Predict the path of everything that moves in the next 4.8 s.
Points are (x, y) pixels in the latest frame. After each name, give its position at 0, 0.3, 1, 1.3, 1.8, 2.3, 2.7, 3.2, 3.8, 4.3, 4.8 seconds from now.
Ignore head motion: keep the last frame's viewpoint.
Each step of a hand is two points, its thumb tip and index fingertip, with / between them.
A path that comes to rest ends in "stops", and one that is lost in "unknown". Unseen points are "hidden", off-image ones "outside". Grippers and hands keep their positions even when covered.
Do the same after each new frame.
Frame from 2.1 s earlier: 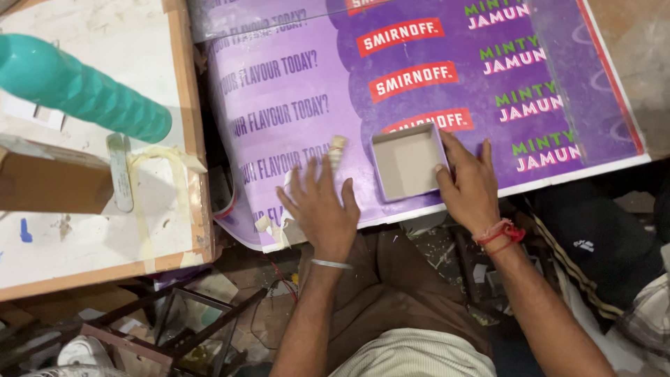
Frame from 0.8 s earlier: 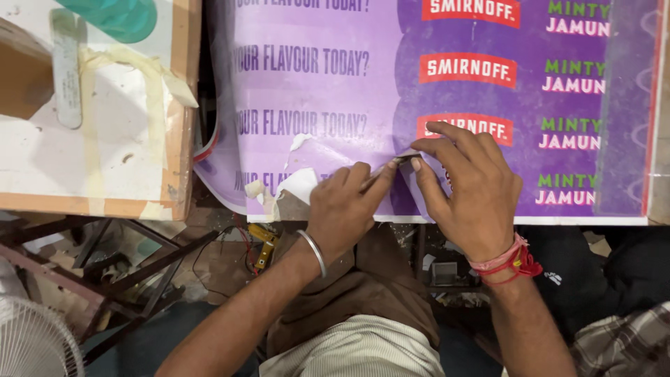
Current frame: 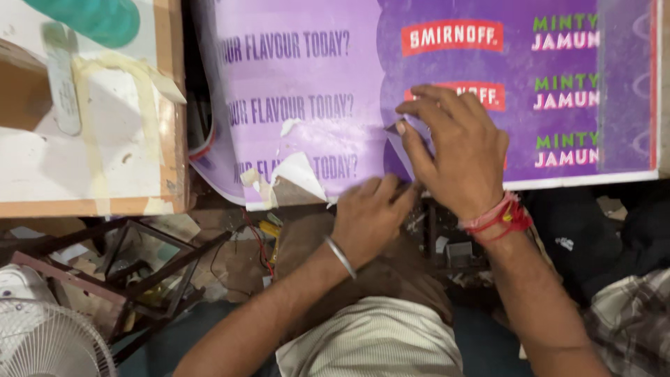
small purple cardboard box tray: (403, 147) (409, 137) (415, 137) (414, 133) (416, 122) (413, 137) (422, 137) (457, 153) (437, 153) (436, 156) (428, 156)
left hand: (401, 212)/(420, 186) (378, 172)/(397, 139) (396, 214)/(415, 193) (369, 174)/(391, 137) (374, 164)/(394, 123) (382, 162)/(397, 126) (402, 227)/(426, 184) (384, 177)/(395, 141) (402, 174)/(411, 156) (402, 177)/(408, 176) (395, 183)/(403, 157)
right hand: (405, 125)/(406, 112) (408, 127)/(409, 114) (407, 128)/(409, 113) (411, 120)/(413, 105) (410, 114)/(409, 101) (409, 121)/(408, 110) (402, 132)/(410, 107) (456, 166)/(542, 124) (440, 159)/(444, 145) stops

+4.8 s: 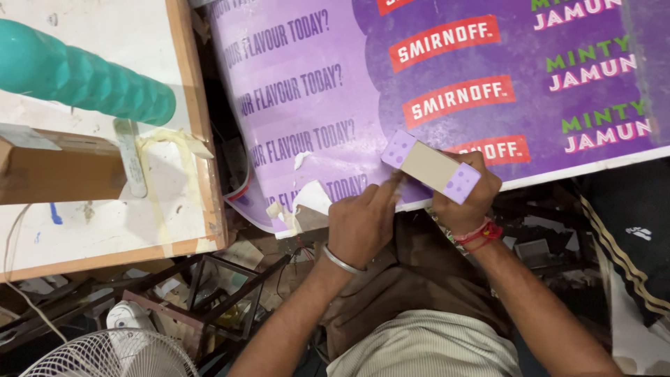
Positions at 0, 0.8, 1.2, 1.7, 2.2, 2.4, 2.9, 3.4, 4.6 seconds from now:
small purple cardboard box tray: (429, 169) (428, 168) (428, 169) (427, 171) (420, 179) (429, 183) (418, 189) (400, 192) (386, 195)
left hand: (397, 199)/(399, 174) (425, 211)/(426, 188) (416, 216)/(424, 185) (426, 214)/(423, 204) (425, 211)/(415, 199) (392, 209)/(389, 193) (395, 217)/(399, 202) (412, 235)/(413, 217) (414, 224)/(412, 223)
right hand: (443, 170)/(443, 159) (434, 170)/(439, 162) (436, 170)/(443, 164) (422, 175)/(446, 148) (428, 178)/(474, 142) (448, 202)/(494, 153) (426, 182)/(434, 173) (416, 185)/(417, 178) (410, 194)/(403, 179)

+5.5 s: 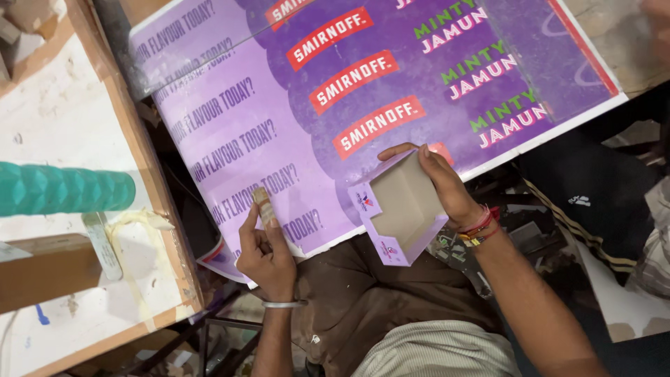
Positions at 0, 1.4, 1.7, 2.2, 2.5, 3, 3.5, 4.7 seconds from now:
small purple cardboard box tray: (400, 207) (377, 210) (368, 208) (379, 193) (386, 190) (382, 191) (380, 279) hidden
right hand: (421, 145)/(383, 159) (370, 166)/(366, 162) (375, 194)/(370, 156) (364, 168)/(345, 146) (373, 154)/(360, 146) (363, 157)/(365, 152) (362, 240)/(355, 234) (378, 149)/(383, 141)

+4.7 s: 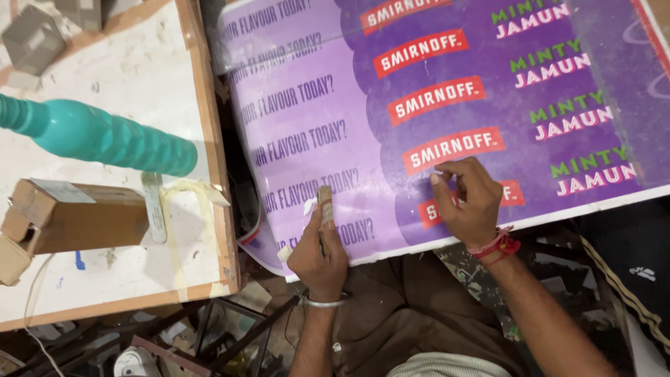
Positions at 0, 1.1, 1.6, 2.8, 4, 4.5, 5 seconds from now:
small purple cardboard box tray: hidden hidden hidden (425, 164) (407, 205) (407, 209) (405, 211)
left hand: (326, 220)/(314, 204) (331, 217)/(320, 200) (332, 216)/(322, 201) (332, 220)/(322, 208) (400, 223)/(386, 228) (399, 220)/(386, 233) (398, 223)/(387, 234)
right hand: (435, 174)/(441, 168) (417, 179)/(420, 170) (413, 186)/(415, 175) (442, 184)/(467, 155) (434, 232)/(438, 211) (421, 233)/(429, 220) (435, 235)/(431, 235)

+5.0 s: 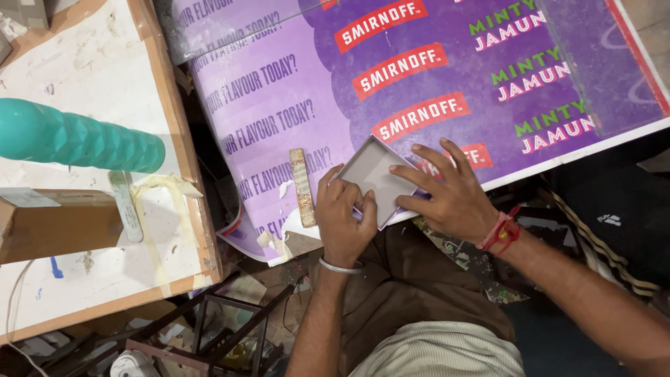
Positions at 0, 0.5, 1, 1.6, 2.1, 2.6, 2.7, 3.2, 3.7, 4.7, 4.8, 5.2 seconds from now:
flat taped creasing stick: (303, 187) (303, 187) (300, 187) (348, 193) (376, 195) (372, 176) (371, 175) hidden hidden hidden hidden (373, 178)
small purple cardboard box tray: (377, 181) (378, 185) (375, 185) (401, 156) (409, 173) (401, 176) (398, 175) (393, 172) (398, 172) (391, 175) (388, 175) (402, 161)
left hand: (370, 193)/(359, 205) (372, 194)/(362, 206) (311, 192)/(283, 182) (342, 207)/(334, 196) (378, 195)/(373, 178) (372, 199)/(378, 179) (365, 196)/(371, 168) (369, 210)/(376, 185) (399, 223)/(406, 196) (411, 226)/(414, 206) (415, 227)/(413, 215) (373, 195)/(369, 177)
right hand: (408, 204)/(404, 203) (418, 203)/(401, 206) (395, 181)/(404, 131) (423, 143)/(393, 123) (389, 179)/(384, 145) (386, 181)/(372, 151) (385, 180)/(370, 150) (382, 183)/(370, 148) (381, 177)/(368, 148) (377, 183)/(364, 150) (372, 185)/(363, 153) (420, 193)/(434, 155)

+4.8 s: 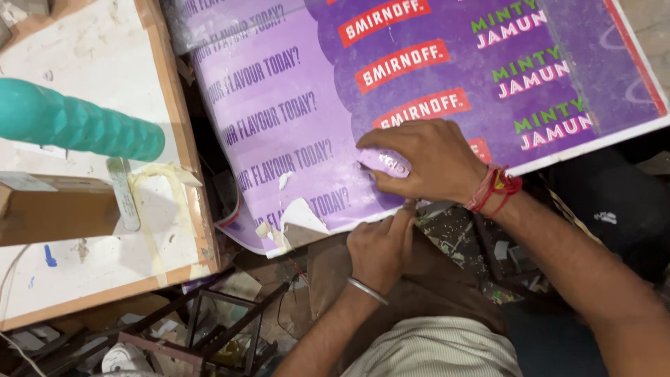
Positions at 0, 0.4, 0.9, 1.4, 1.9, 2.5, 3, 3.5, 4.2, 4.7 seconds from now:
flat taped creasing stick: hidden (371, 169) hidden hidden hidden hidden hidden (416, 202) (381, 200) hidden
small purple cardboard box tray: (387, 168) (401, 154) (397, 162) (392, 166) (392, 168) (391, 167) (367, 154) (438, 178) (433, 182) (437, 186)
left hand: (411, 220)/(411, 208) (371, 187)/(368, 169) (365, 181)/(369, 169) (380, 198)/(384, 194) (383, 201)/(389, 193) (398, 204)/(399, 195) (384, 201)/(388, 188) (423, 215)/(427, 196) (379, 223)/(391, 180) (429, 245)/(428, 198)
right hand: (372, 177)/(362, 144) (418, 185)/(434, 148) (408, 188)/(428, 164) (409, 188)/(427, 163) (404, 192)/(426, 164) (411, 210)/(428, 163) (372, 161)/(349, 135) (455, 201)/(457, 197) (446, 200)/(449, 196) (449, 191)/(455, 195)

